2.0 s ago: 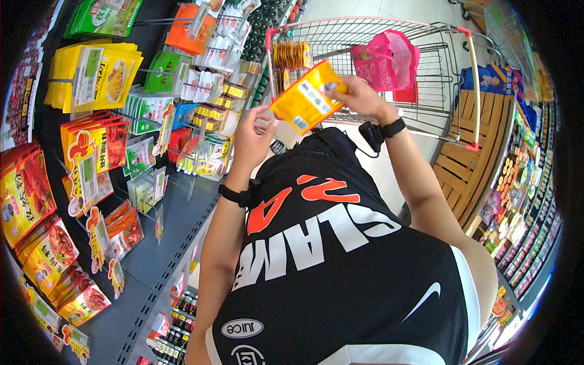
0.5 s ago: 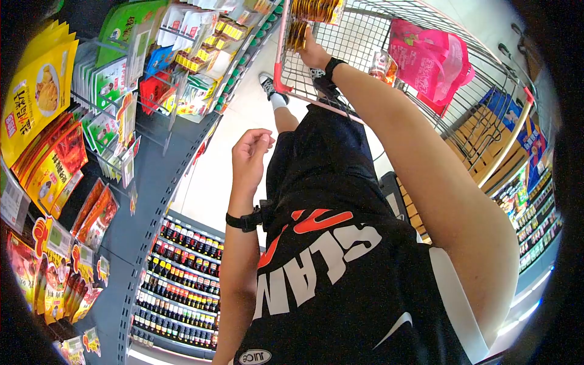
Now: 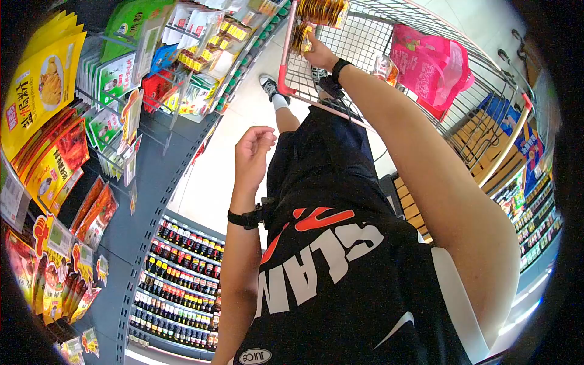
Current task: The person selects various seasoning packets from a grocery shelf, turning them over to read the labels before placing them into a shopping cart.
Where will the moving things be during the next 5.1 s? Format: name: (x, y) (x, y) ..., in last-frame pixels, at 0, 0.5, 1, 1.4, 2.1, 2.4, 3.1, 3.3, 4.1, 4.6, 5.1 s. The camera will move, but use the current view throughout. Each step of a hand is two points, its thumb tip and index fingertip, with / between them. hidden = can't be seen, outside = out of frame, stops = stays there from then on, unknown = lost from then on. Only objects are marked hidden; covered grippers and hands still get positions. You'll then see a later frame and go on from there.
yellow barbecue seasoning packet: (57, 168) (57, 168) (57, 168) (55, 176) (118, 235) (170, 231) (245, 204) (241, 172) (286, 141) (298, 154) (306, 147)
left hand: (269, 133)/(273, 131) (238, 138)/(239, 132) (87, 183)/(86, 164) (90, 185)/(89, 178) (138, 231)/(131, 222) (169, 226)/(160, 231) (232, 202)/(239, 190) (236, 176)/(241, 164) (271, 159)/(278, 163) (289, 167)/(294, 160) (293, 152)/(297, 146)
right hand: (301, 52)/(307, 34) (331, 54)/(329, 55) (330, 96)/(338, 87) (322, 105)/(334, 89) (289, 107)/(289, 102) (212, 223)/(199, 188) (254, 200)/(256, 166) (274, 176)/(266, 157) (308, 131)/(289, 126) (307, 146)/(290, 141) (311, 153)/(293, 138)

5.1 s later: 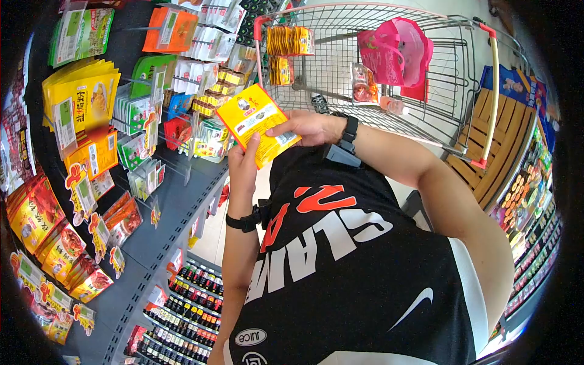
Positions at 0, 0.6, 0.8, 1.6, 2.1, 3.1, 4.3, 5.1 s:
yellow barbecue seasoning packet: (258, 125) (262, 106) (259, 98) (302, 102) (310, 74) (284, 69) hidden hidden
left hand: (255, 135)/(262, 135) (258, 125)/(265, 128) (261, 125)/(265, 126) (262, 120)/(250, 109) (265, 142)/(264, 140) (236, 160)/(241, 157) (113, 204)/(105, 174) (116, 170)/(115, 156)
right hand: (267, 132)/(257, 128) (273, 116)/(265, 119) (273, 116)/(266, 116) (310, 100)/(306, 95) (310, 73)/(306, 69) (283, 77)/(288, 63) (294, 115)/(299, 111) (285, 133)/(286, 130)

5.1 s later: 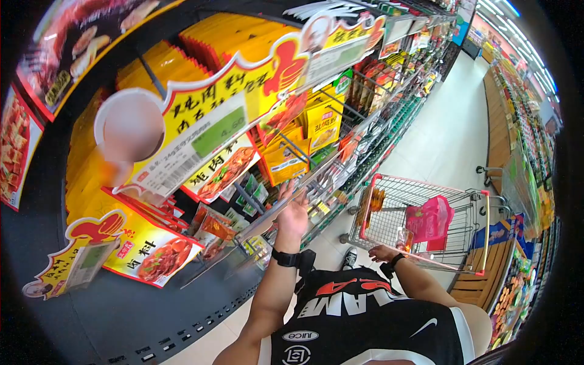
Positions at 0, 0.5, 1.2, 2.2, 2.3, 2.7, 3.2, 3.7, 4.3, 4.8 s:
yellow barbecue seasoning packet: (287, 161) (287, 161) (337, 205) (426, 219) (427, 214) (446, 219) (435, 224) (431, 235) (429, 224) (420, 227)
left hand: (288, 189)/(287, 181) (290, 184)/(296, 178) (341, 225)/(332, 214) (432, 228)/(428, 227) (429, 233)/(425, 227) (446, 229)/(441, 219) (436, 234)/(431, 227) (423, 244)/(420, 235) (416, 237)/(413, 230) (415, 244)/(413, 240)
right hand: (370, 254)/(367, 253) (378, 254)/(376, 254) (391, 243)/(389, 244) (433, 227)/(427, 218) (437, 230)/(437, 213) (448, 225)/(442, 219) (441, 230)/(435, 223) (445, 226)/(439, 220) (435, 227)/(430, 224) (424, 231)/(422, 226)

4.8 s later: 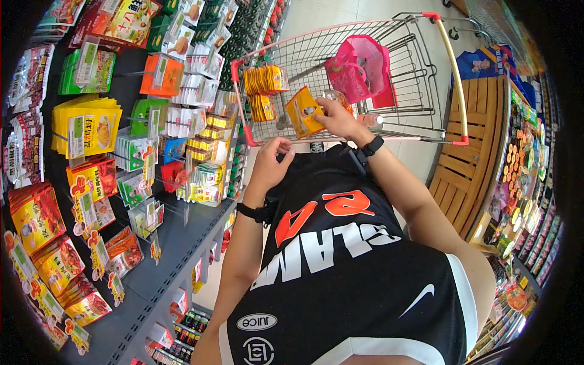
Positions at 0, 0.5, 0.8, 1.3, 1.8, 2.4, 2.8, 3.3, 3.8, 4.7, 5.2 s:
yellow barbecue seasoning packet: (305, 112) (287, 107) (275, 105) (269, 106) (271, 106) (270, 107) (270, 107) (270, 107) hidden hidden hidden
yellow barbecue seasoning packet: (94, 182) (94, 182) (94, 182) (94, 182) (94, 182) (94, 182) (94, 182) (94, 182) (94, 182) (86, 192) (133, 223)
left hand: (293, 151)/(289, 145) (247, 163)/(244, 159) (226, 167)/(225, 165) (222, 166)/(221, 164) (228, 170)/(228, 168) (233, 172)/(231, 170) (238, 162)/(235, 158) (251, 169)/(246, 163) (146, 206)/(139, 199) (105, 204)/(107, 206) (141, 235)/(147, 235)
right hand: (313, 116)/(309, 108) (289, 107)/(289, 106) (276, 109)/(277, 106) (269, 110)/(272, 109) (271, 114)/(275, 107) (272, 117)/(280, 113) (284, 114)/(283, 114) (306, 149)/(301, 132) (308, 143)/(301, 132) (307, 156)/(309, 152) (262, 171)/(264, 170)

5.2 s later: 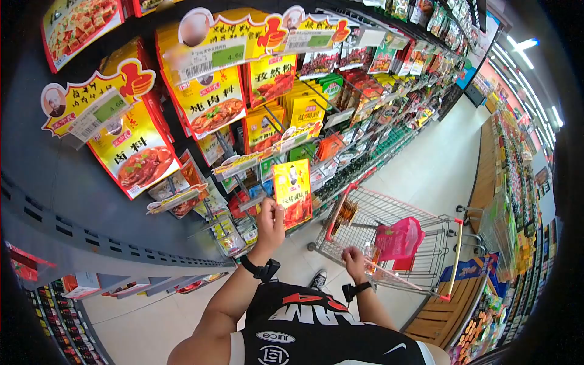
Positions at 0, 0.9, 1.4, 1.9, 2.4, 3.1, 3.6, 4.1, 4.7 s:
yellow barbecue seasoning packet: (293, 193) (344, 249) (319, 249) (314, 238) (320, 252) (368, 232) (364, 246) (345, 234) (340, 228)
left hand: (280, 206)/(277, 211) (330, 261)/(332, 259) (307, 247)/(309, 255) (305, 252)/(307, 251) (306, 262)/(305, 257) (309, 254)/(308, 244) (337, 250)/(337, 244) (344, 245)/(341, 241) (339, 242)/(336, 237)
right hand: (345, 252)/(345, 253) (353, 249)/(349, 242) (333, 250)/(323, 252) (320, 252)/(315, 251) (332, 249)/(347, 230) (374, 239)/(374, 237) (366, 248)/(367, 244) (342, 235)/(344, 225) (338, 231)/(342, 224)

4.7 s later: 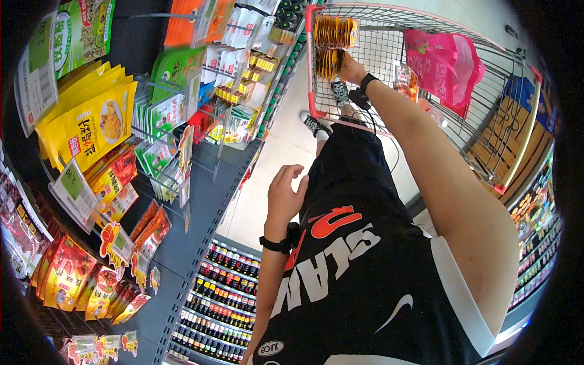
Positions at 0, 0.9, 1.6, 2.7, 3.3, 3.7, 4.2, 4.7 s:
yellow barbecue seasoning packet: (340, 63) (334, 63) (326, 99) hidden hidden hidden hidden hidden
yellow barbecue seasoning packet: (113, 179) (113, 179) (113, 179) (154, 238) (256, 254) (270, 258) (253, 228) (254, 225)
left hand: (306, 177)/(300, 167) (303, 185)/(295, 171) (143, 207)/(141, 190) (166, 242)/(165, 235) (260, 252)/(250, 259) (265, 254)/(250, 241) (247, 226)/(252, 219) (260, 225)/(262, 215)
right hand: (338, 69)/(342, 53) (332, 71)/(335, 68) (356, 121)/(350, 116) (314, 176)/(313, 169) (261, 244)/(253, 229) (274, 257)/(264, 241) (259, 230)/(260, 214) (264, 228)/(260, 215)

